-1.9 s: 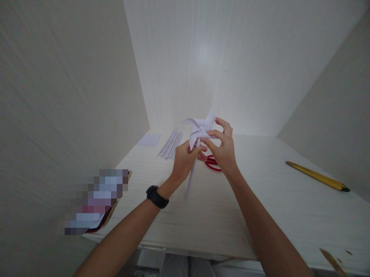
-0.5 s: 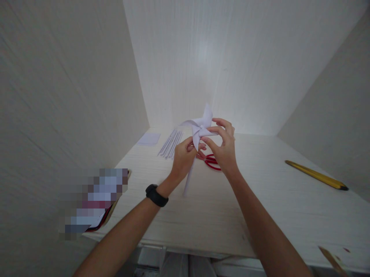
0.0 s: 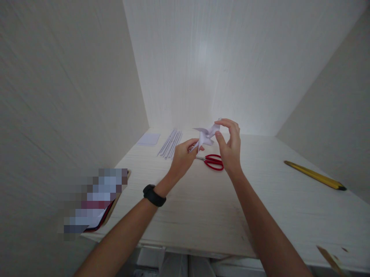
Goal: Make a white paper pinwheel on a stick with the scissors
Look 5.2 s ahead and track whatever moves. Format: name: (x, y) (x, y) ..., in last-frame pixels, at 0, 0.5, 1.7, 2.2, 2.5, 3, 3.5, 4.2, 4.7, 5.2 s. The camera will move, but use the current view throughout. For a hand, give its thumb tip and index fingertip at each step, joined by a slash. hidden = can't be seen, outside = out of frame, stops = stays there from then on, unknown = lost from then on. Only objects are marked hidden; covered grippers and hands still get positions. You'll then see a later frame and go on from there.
white paper pinwheel on a stick: (205, 136) (200, 139) (199, 146) (200, 146) (200, 147) (200, 146) (199, 145) (196, 139) (187, 127) (190, 127)
left hand: (200, 145)/(205, 145) (190, 146)/(194, 151) (199, 144)/(194, 157) (200, 144)/(194, 158) (200, 144)/(193, 158) (199, 142)/(194, 156) (199, 142)/(194, 155) (187, 129)/(191, 151) (179, 124)/(194, 132) (181, 130)/(182, 127)
right hand: (217, 131)/(215, 125) (211, 137)/(210, 135) (203, 148)/(202, 150) (204, 146)/(203, 148) (204, 146)/(203, 148) (204, 148)/(203, 147) (206, 146)/(204, 145) (217, 134)/(220, 120) (180, 168)/(179, 165) (186, 158)/(186, 159)

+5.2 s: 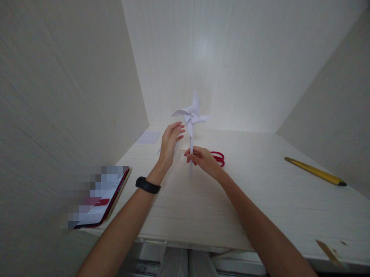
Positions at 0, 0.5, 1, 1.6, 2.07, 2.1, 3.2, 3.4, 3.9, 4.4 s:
white paper pinwheel on a stick: (190, 125) (186, 121) (191, 120) (192, 120) (193, 119) (193, 119) (186, 118) (189, 116) (208, 112) (233, 127)
left hand: (181, 127)/(182, 124) (179, 126)/(178, 124) (198, 142)/(196, 138) (197, 148)/(199, 145) (196, 146)/(199, 143) (196, 146)/(199, 142) (194, 147)/(195, 146) (196, 149)/(196, 146) (198, 155)/(198, 152) (198, 158)/(199, 155)
right hand: (186, 155)/(186, 157) (184, 156)/(185, 157) (187, 152)/(187, 156) (190, 152)/(189, 157) (189, 154)/(188, 153) (188, 154)/(188, 153) (191, 156)/(190, 159) (192, 154)/(190, 156) (204, 149)/(202, 152) (250, 157)/(244, 157)

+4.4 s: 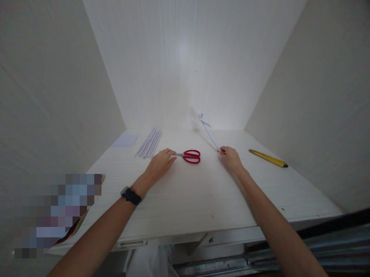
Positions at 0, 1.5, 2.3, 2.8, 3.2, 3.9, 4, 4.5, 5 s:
white paper pinwheel on a stick: (205, 126) (241, 137) stops
left hand: (176, 157)/(177, 155) (173, 158)/(175, 158) (156, 150)/(158, 153) (151, 154)/(150, 155) (149, 154)/(150, 156) (153, 154)/(149, 156) (152, 151)/(149, 155) (142, 145)/(144, 147) (132, 145)/(131, 145)
right hand: (222, 152)/(218, 152) (258, 153)/(258, 154) (194, 148)/(193, 151) (181, 153)/(180, 155) (179, 153)/(178, 156) (178, 156)/(177, 158) stops

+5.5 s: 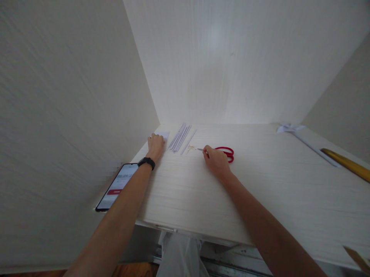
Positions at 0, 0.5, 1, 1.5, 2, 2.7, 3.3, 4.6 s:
white paper square: (162, 135) (162, 135) (165, 137) (183, 125) (202, 136) (193, 143) (193, 143) (203, 144)
left hand: (164, 141)/(163, 141) (163, 140)/(164, 142) (160, 137)/(162, 139) (174, 128)/(177, 131) (199, 150)/(201, 151) (190, 138)/(190, 137) (190, 140)/(189, 135) (198, 141)/(202, 142)
right hand: (205, 151)/(206, 153) (206, 151)/(206, 152) (206, 151)/(205, 153) (206, 149)/(205, 150) (205, 143)/(205, 148) (201, 151)/(201, 155) (194, 156)/(194, 150) (198, 148)/(203, 147)

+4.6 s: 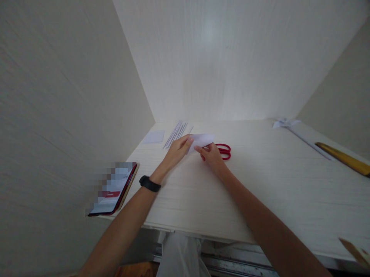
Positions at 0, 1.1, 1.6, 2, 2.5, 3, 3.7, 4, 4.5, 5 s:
left hand: (194, 139)/(199, 139) (196, 142)/(191, 143) (196, 142)/(193, 141) stops
right hand: (194, 146)/(199, 145) (195, 146)/(199, 144) (197, 144)/(202, 146) stops

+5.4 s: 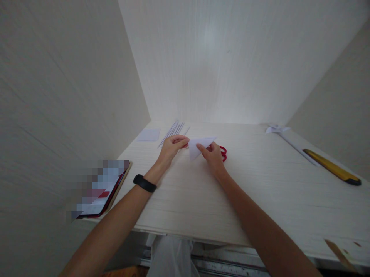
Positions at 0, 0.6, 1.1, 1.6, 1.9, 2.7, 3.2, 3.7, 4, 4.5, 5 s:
white paper square: (198, 145) (195, 146) (192, 147) (192, 155) (192, 156) (194, 154) (196, 156) (196, 156) (197, 155) stops
left hand: (191, 139)/(189, 140) (189, 138)/(188, 139) (185, 139)/(185, 140) (189, 144)/(191, 147) (192, 146)/(193, 148) (193, 146)/(192, 148) (195, 148)/(194, 149) (194, 148)/(194, 149) (195, 148)/(193, 149) (194, 150)/(192, 152) (190, 151)/(189, 151)
right hand: (197, 144)/(200, 143) (194, 145)/(198, 146) (202, 140)/(204, 138) (196, 145)/(197, 145) (193, 148)/(196, 150) (197, 146)/(199, 147) (198, 145)/(199, 146) (198, 146)/(199, 148) (200, 145)/(202, 147) (201, 147)/(202, 149) (205, 144)/(206, 146)

